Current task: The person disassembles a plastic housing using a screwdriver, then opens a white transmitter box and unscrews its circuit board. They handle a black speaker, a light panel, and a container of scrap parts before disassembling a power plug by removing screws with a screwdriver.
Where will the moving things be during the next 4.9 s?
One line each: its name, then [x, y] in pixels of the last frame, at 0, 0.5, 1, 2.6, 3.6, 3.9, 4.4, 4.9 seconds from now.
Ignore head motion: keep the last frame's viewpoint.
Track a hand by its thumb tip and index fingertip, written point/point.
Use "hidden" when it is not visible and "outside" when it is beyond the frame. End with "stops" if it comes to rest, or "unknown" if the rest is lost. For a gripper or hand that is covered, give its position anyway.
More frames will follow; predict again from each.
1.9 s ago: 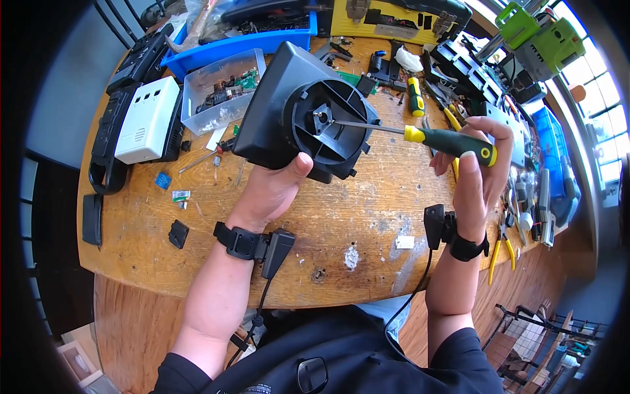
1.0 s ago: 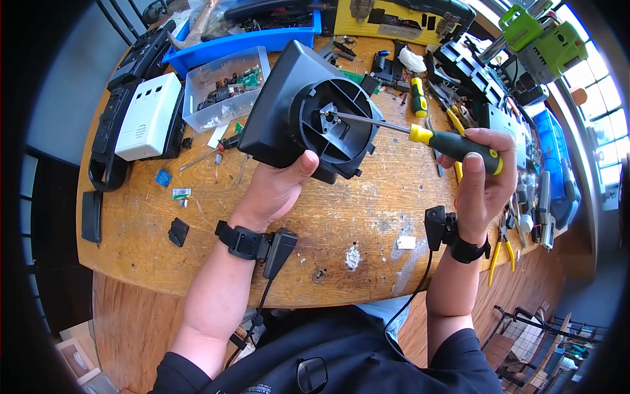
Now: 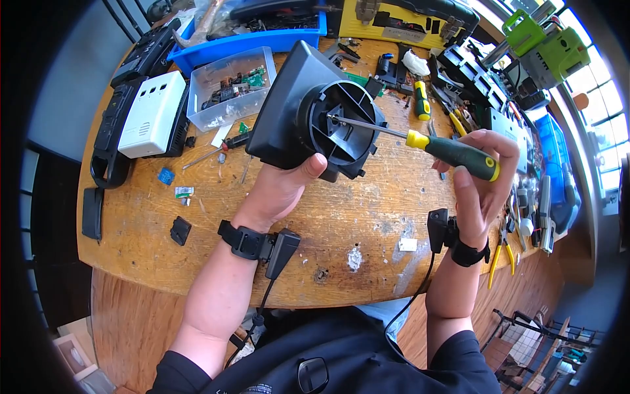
long green and yellow screwdriver: [426, 142] [428, 146] [427, 148] [424, 146] [418, 148] [417, 146] [419, 147] [449, 146]
right hand: [456, 168]/[473, 138] [446, 170]/[469, 145] [450, 170]/[467, 147] [451, 174]/[473, 142] [442, 178]/[465, 146] [441, 172]/[460, 146] [447, 173]/[467, 147] [487, 162]/[486, 149]

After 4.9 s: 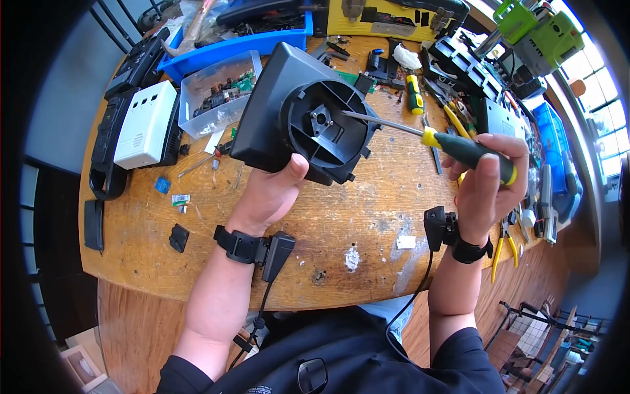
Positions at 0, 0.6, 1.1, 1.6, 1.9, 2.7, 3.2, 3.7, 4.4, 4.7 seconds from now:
long green and yellow screwdriver: [440, 140] [432, 149] [417, 154] [417, 149] [416, 148] [425, 151] [417, 152] [422, 149] [434, 143] [423, 145]
left hand: [299, 159]/[305, 122] [284, 163]/[304, 123] [305, 171]/[303, 121] [301, 167]/[300, 121] [292, 164]/[297, 121] [300, 174]/[298, 118] stops
right hand: [480, 154]/[480, 141] [477, 155]/[478, 144] [449, 193]/[490, 153] [447, 180]/[476, 142] [448, 176]/[475, 143] [443, 174]/[475, 144] [428, 191]/[465, 150] [473, 178]/[499, 132] [473, 166]/[478, 137] [461, 169]/[470, 137]

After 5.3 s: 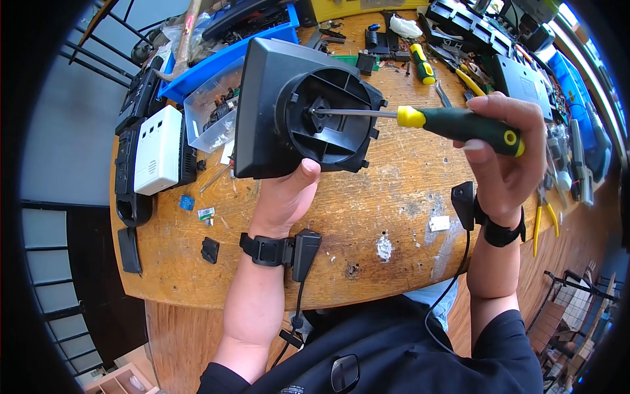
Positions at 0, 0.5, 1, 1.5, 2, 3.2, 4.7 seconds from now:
black plastic swivel base housing: [303, 109] [296, 108] [298, 107] [295, 107] [295, 108] [292, 108] [288, 108]
long green and yellow screwdriver: [423, 118] [410, 118] [412, 121] [409, 116] [407, 115] [429, 111] [409, 116]
left hand: [309, 167]/[300, 114] [310, 160]/[293, 111] [315, 162]/[298, 111] [315, 159]/[295, 110] [311, 159]/[294, 109] [289, 152]/[293, 107] [304, 159]/[287, 108]
right hand: [464, 142]/[479, 99] [443, 147]/[466, 106] [455, 147]/[486, 89] [453, 139]/[474, 102] [448, 138]/[471, 105] [468, 128]/[478, 98] [429, 139]/[462, 110]

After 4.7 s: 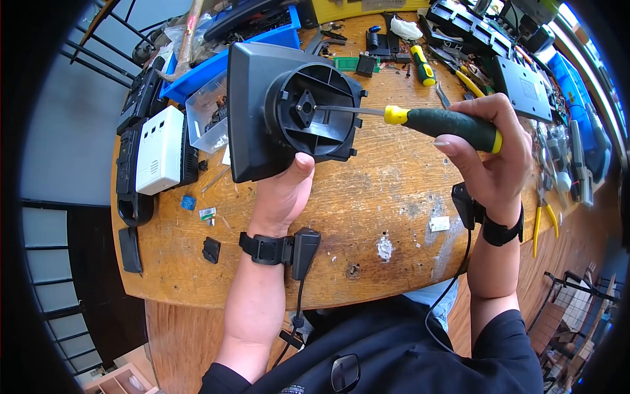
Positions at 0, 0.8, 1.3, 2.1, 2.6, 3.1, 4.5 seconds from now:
black plastic swivel base housing: [290, 109] [309, 116] [348, 141] [335, 132] [340, 135] [345, 139] [349, 139]
long green and yellow screwdriver: [409, 117] [478, 62] [465, 73] [453, 100] [452, 102] [450, 108] [429, 108]
left hand: [306, 159]/[289, 109] [298, 156]/[320, 112] [273, 170]/[343, 121] [293, 176]/[336, 132] [308, 186]/[340, 141] [329, 199]/[348, 147] [314, 194]/[349, 147]
right hand: [429, 140]/[461, 112] [522, 73]/[496, 96] [502, 72]/[485, 105] [482, 73]/[471, 96] [479, 72]/[469, 92] [480, 71]/[466, 99] [464, 73]/[453, 99]

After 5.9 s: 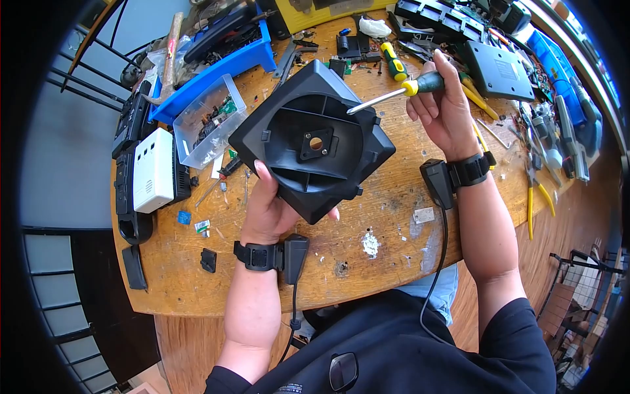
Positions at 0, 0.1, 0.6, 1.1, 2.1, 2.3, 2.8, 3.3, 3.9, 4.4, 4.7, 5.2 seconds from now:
black plastic swivel base housing: [312, 141] [312, 141] [307, 138] [301, 136] [302, 136] [301, 136] [304, 138] [300, 135] [303, 136] stops
long green and yellow screwdriver: [411, 88] [411, 88] [417, 89] [401, 95] [416, 93] [416, 94] [398, 98] [413, 96] [411, 98] [405, 108] [395, 116] [397, 117]
left hand: [244, 160]/[309, 131] [249, 158]/[310, 131] [246, 156]/[310, 127] [224, 167]/[300, 130] [247, 169]/[303, 133] [240, 170]/[300, 132] [237, 183]/[308, 137] [238, 169]/[300, 131] [236, 164]/[299, 132] [230, 152]/[296, 128] [238, 152]/[305, 129] [234, 150]/[301, 127]
right hand: [443, 56]/[429, 84] [444, 56]/[429, 84] [446, 57]/[433, 83] [434, 58]/[423, 86] [445, 55]/[433, 85] [446, 56]/[434, 85] [431, 59]/[421, 89] [442, 58]/[431, 83] [440, 58]/[431, 86] [433, 60]/[426, 92] [425, 62]/[417, 93] [425, 63]/[416, 96]

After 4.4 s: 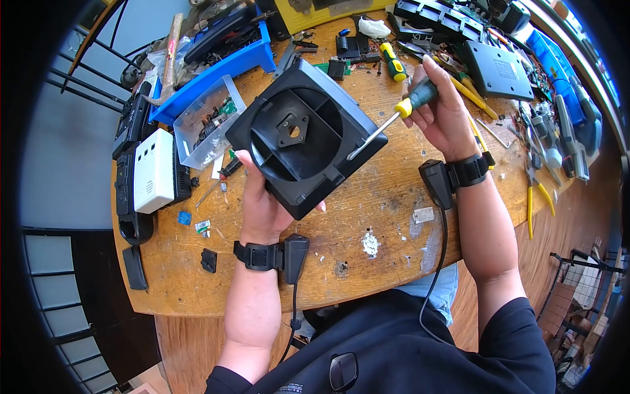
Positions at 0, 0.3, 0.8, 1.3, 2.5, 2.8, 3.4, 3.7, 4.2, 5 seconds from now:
black plastic swivel base housing: [303, 136] [309, 138] [305, 136] [307, 137] [304, 134] [309, 138] [322, 151] [318, 148] stops
long green and yellow screwdriver: [404, 108] [394, 116] [396, 117] [394, 115] [410, 98] [410, 75] [400, 77] [400, 80] [414, 79] [410, 84]
left hand: [230, 152]/[296, 128] [238, 152]/[304, 129] [234, 151]/[301, 127] [242, 175]/[310, 146] [235, 165]/[292, 125] [245, 165]/[289, 126] [249, 165]/[299, 133] unknown
right hand: [431, 60]/[425, 92] [424, 62]/[416, 93] [423, 63]/[415, 96] [423, 63]/[415, 93] [440, 57]/[432, 89] [449, 54]/[437, 88] [445, 54]/[428, 82] [434, 58]/[427, 83] [446, 57]/[438, 87] [444, 57]/[433, 84]

